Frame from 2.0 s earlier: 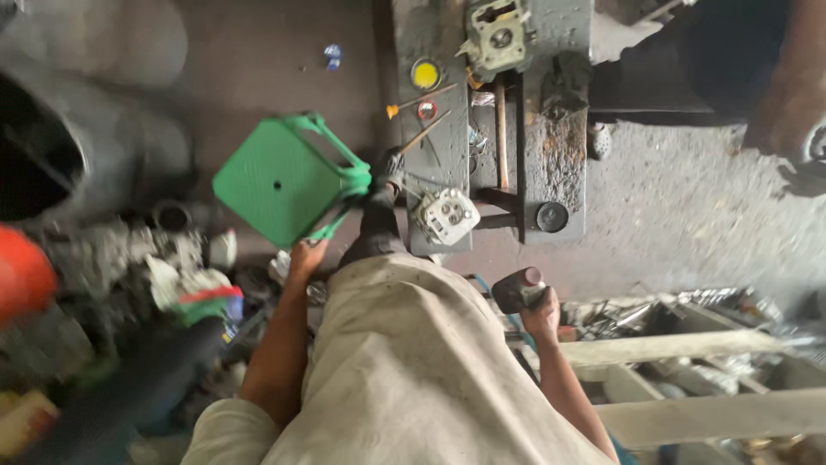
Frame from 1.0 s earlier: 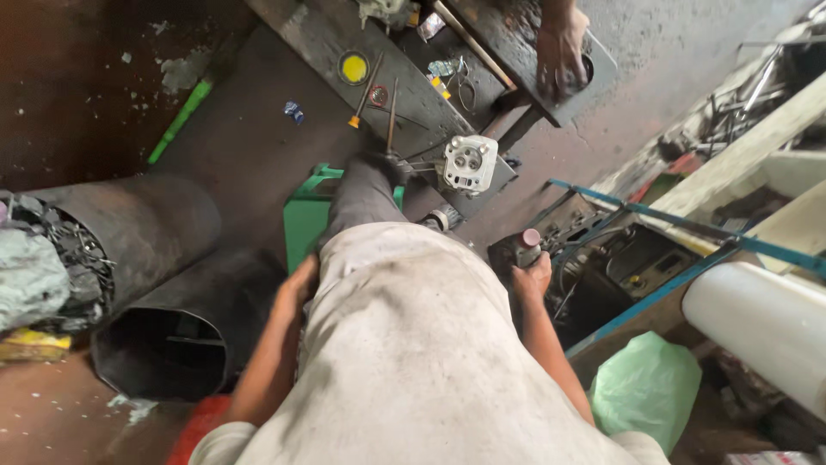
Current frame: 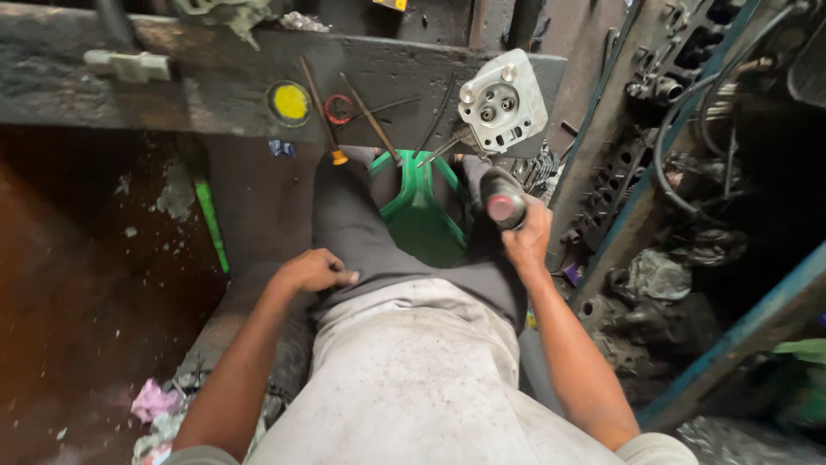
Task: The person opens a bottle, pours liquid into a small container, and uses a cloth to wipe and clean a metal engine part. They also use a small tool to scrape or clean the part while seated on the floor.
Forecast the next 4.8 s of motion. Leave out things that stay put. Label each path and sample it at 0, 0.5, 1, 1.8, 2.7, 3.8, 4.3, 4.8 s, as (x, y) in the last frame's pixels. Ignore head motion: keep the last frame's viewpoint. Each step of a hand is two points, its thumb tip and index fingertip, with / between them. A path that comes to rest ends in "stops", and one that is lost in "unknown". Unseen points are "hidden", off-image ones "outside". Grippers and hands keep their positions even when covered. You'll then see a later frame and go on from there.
grey plastic oil bottle: (502, 198) (473, 208) (471, 278) (447, 307) (445, 282) (446, 277) stops
dull red bottle cap: (501, 207) (468, 208) (470, 255) (433, 314) (427, 284) (427, 283) (431, 272) (407, 220)
left hand: (350, 279)/(343, 272) (346, 203)/(324, 185) (388, 272)/(378, 258) (437, 341)/(415, 324) (431, 310)/(415, 289) (438, 306)/(416, 292) (440, 299)/(421, 276) (424, 243)/(393, 231)
right hand: (509, 222)/(520, 197) (473, 221)/(481, 208) (465, 284)/(481, 278) (438, 316)/(454, 299) (438, 293)/(448, 273) (438, 288)/(452, 268) stops

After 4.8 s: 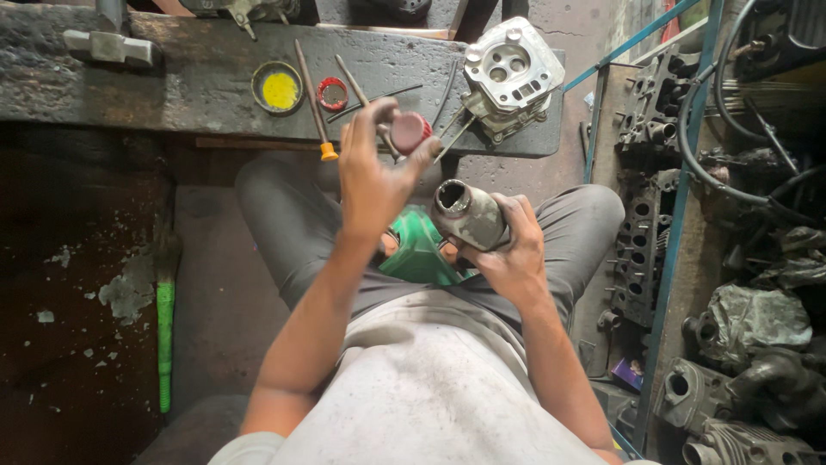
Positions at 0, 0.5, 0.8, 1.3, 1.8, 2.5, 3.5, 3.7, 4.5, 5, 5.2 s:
grey plastic oil bottle: (474, 217) (503, 225) (524, 220) (534, 205) (555, 200) (573, 193) stops
dull red bottle cap: (409, 130) (407, 105) stops
small bright red cup: (333, 94) (333, 94) (337, 94) (400, 132) (457, 209) stops
left hand: (436, 149)/(393, 106) (393, 113)/(370, 76) (349, 113)/(319, 62) (403, 151)/(380, 96) (465, 229)/(442, 161) stops
right hand: (454, 244)/(480, 197) (481, 247)/(515, 209) (500, 239)/(538, 204) (521, 228)/(557, 188) (528, 226)/(562, 189) (542, 229)/(561, 189) stops

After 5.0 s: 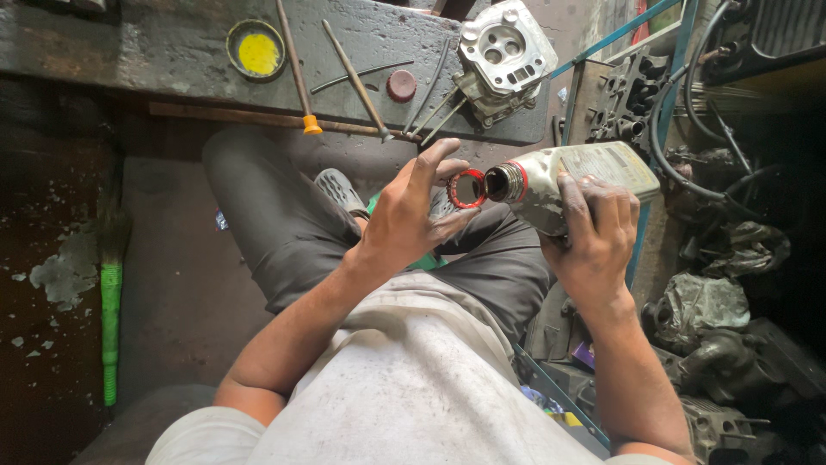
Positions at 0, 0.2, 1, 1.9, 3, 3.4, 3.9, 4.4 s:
grey plastic oil bottle: (574, 183) (572, 184) (530, 196) (533, 219) (540, 207) (515, 216) (514, 217) (508, 214)
dull red bottle cap: (401, 85) (401, 85) (401, 85) (401, 85) (478, 113) (502, 189) stops
small bright red cup: (467, 189) (468, 189) (462, 196) (331, 92) (364, 90) stops
left hand: (473, 213)/(451, 140) (473, 213)/(448, 140) (470, 223)/(423, 150) (345, 113)/(301, 57) (468, 144)/(451, 83) (506, 220)/(511, 171) (500, 230)/(485, 125) (491, 226)/(485, 116)
right hand: (545, 225)/(562, 174) (541, 222)/(565, 174) (516, 225)/(550, 175) (513, 240)/(550, 200) (520, 232)/(558, 186) (496, 243)/(525, 189) (494, 243)/(525, 189) (484, 241)/(522, 184)

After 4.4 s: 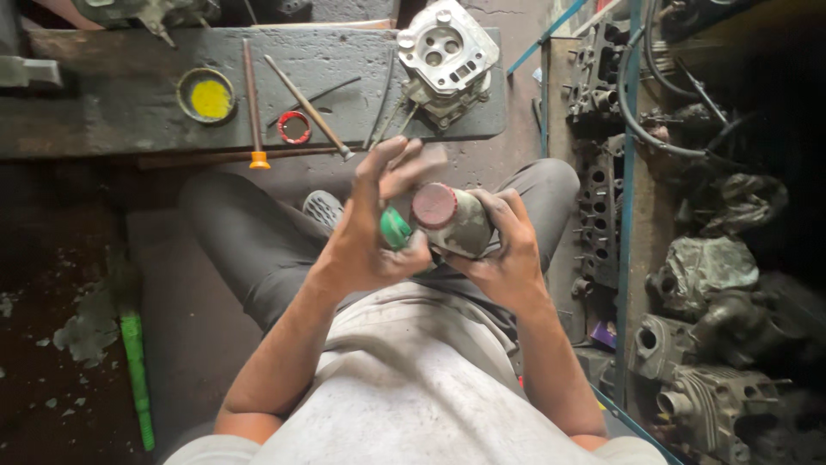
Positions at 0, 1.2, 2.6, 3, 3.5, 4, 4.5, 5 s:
grey plastic oil bottle: (458, 222) (488, 209) (460, 230) (448, 236) (441, 249) (470, 267) (688, 302) (577, 308)
dull red bottle cap: (434, 204) (482, 185) (448, 213) (431, 216) (425, 231) (455, 256) (712, 305) (587, 307)
left hand: (435, 239)/(392, 140) (463, 223)/(432, 112) (464, 260)/(418, 131) (429, 254)/(409, 136) (434, 267)/(405, 154) (460, 294)/(456, 189) (462, 184)/(450, 122) (433, 170)/(424, 136)
right hand: (440, 252)/(465, 192) (461, 246)/(504, 194) (451, 265)/(479, 205) (442, 265)/(465, 206) (437, 275)/(458, 211) (455, 295)/(480, 230) (642, 310)/(714, 314) (560, 310)/(599, 320)

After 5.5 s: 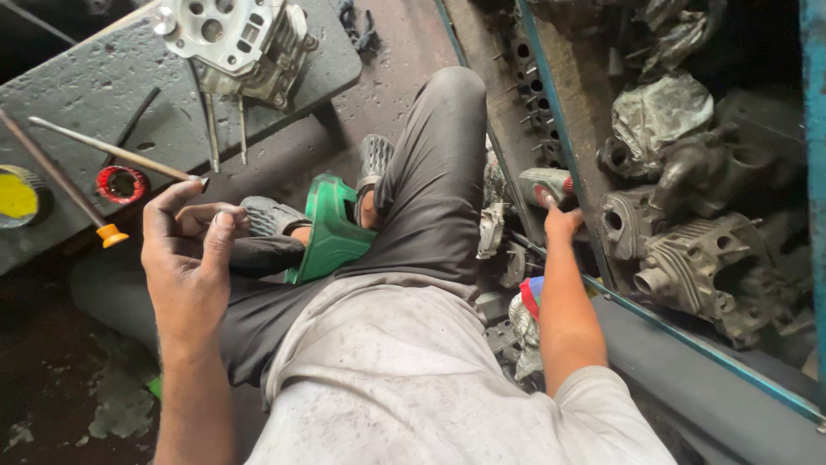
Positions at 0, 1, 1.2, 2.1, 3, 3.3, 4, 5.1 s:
left hand: (225, 217)/(198, 188) (84, 324)/(92, 301) (79, 331)/(89, 305) outside (103, 355)/(115, 335) (94, 338)/(108, 316) outside (78, 322)/(67, 318)
right hand: (546, 188)/(596, 192) (489, 120)/(498, 113) (476, 92)/(490, 78) (448, 76)/(464, 59) (442, 49)/(454, 52) (441, 49)/(453, 53) (454, 52)/(461, 54) (317, 93)/(298, 36)

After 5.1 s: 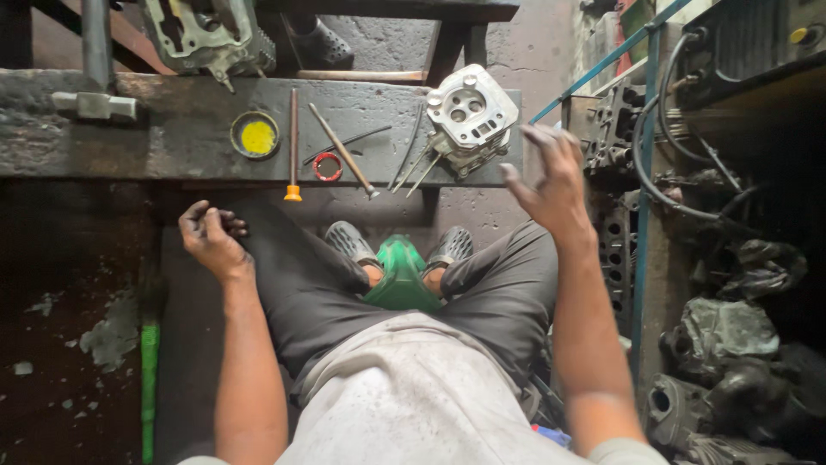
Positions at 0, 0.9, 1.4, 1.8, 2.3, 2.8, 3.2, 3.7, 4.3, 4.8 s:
green plastic stool: (401, 278) (401, 278) (401, 278) (401, 278) (359, 267) (254, 255) (220, 239) (177, 241) stops
silver cylinder head with two studs: (471, 116) (458, 173) (251, 294) (94, 344) outside outside outside outside stops
steel sledgehammer: (95, 103) (95, 103) (95, 103) (95, 103) (95, 103) (95, 103) (95, 103) (85, 82) (139, 16) outside
left hand: (210, 211)/(205, 204) (264, 244)/(258, 233) (237, 301)/(219, 294) (73, 372)/(69, 378) outside outside outside outside outside outside
right hand: (508, 168)/(526, 130) (451, 237)/(450, 175) (289, 336)/(238, 315) (235, 326)/(218, 311) (327, 294)/(338, 275) (210, 254)/(245, 256) (183, 243)/(209, 236) (10, 108)/outside (83, 11)/outside outside

